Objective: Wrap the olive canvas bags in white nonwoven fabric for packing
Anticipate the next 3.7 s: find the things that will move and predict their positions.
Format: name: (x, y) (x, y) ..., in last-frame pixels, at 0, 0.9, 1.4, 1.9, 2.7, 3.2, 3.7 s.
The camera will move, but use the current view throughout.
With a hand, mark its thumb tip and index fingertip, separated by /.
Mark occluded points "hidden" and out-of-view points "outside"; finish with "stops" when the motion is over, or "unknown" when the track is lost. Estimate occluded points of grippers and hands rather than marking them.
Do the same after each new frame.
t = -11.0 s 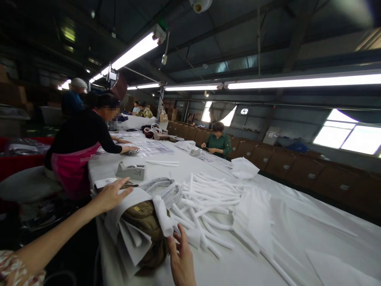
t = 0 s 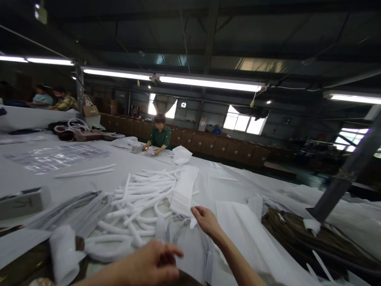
bundle of plastic-sleeved tags: hidden hidden hidden (154, 138) (154, 138) (154, 138) (156, 158)
left hand: (173, 243)/(179, 232) (140, 147)/(141, 153) (138, 153)/(140, 159) (137, 158)/(140, 164) (139, 160)/(143, 165) (139, 151)/(139, 159) (158, 161)/(157, 164)
right hand: (191, 207)/(190, 212) (179, 164)/(177, 171) (170, 161)/(170, 168) (169, 165)/(168, 170) (171, 162)/(170, 167) (167, 157)/(166, 162) (157, 162)/(158, 162)

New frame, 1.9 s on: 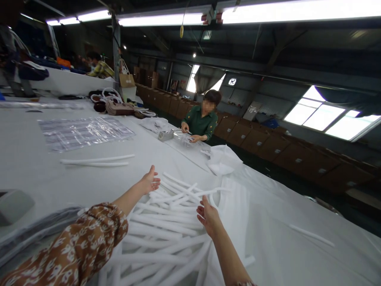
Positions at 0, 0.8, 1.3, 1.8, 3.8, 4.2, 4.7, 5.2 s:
bundle of plastic-sleeved tags: (185, 139) (185, 139) (185, 139) (183, 192) hidden hidden hidden hidden
left hand: (153, 166)/(158, 174) (157, 169)/(163, 176) (159, 154)/(159, 162) (186, 184)/(184, 185) unknown
right hand: (204, 195)/(200, 202) (210, 190)/(205, 194) (204, 174)/(199, 180) (184, 183)/(186, 182) unknown

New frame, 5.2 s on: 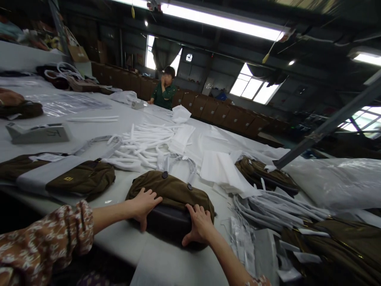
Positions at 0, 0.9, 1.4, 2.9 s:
long white nonwoven strip: (156, 264) (156, 264) (156, 264) (166, 267)
left hand: (146, 230)/(160, 201) (149, 208)/(152, 211) (152, 219)/(155, 208) (149, 260)/(163, 236)
right hand: (184, 243)/(187, 205) (191, 222)/(187, 227) (188, 240)/(188, 217) (181, 219)/(174, 210)

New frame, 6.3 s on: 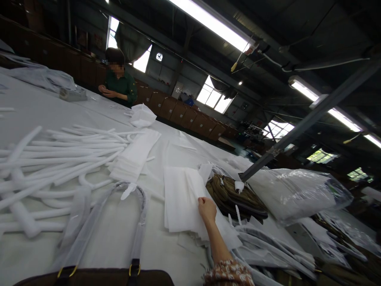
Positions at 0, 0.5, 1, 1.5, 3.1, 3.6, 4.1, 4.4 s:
olive canvas bag with dark leather base: (95, 279) (95, 279) outside outside outside outside outside outside
long white nonwoven strip: hidden hidden hidden hidden hidden (112, 222) (83, 249) outside

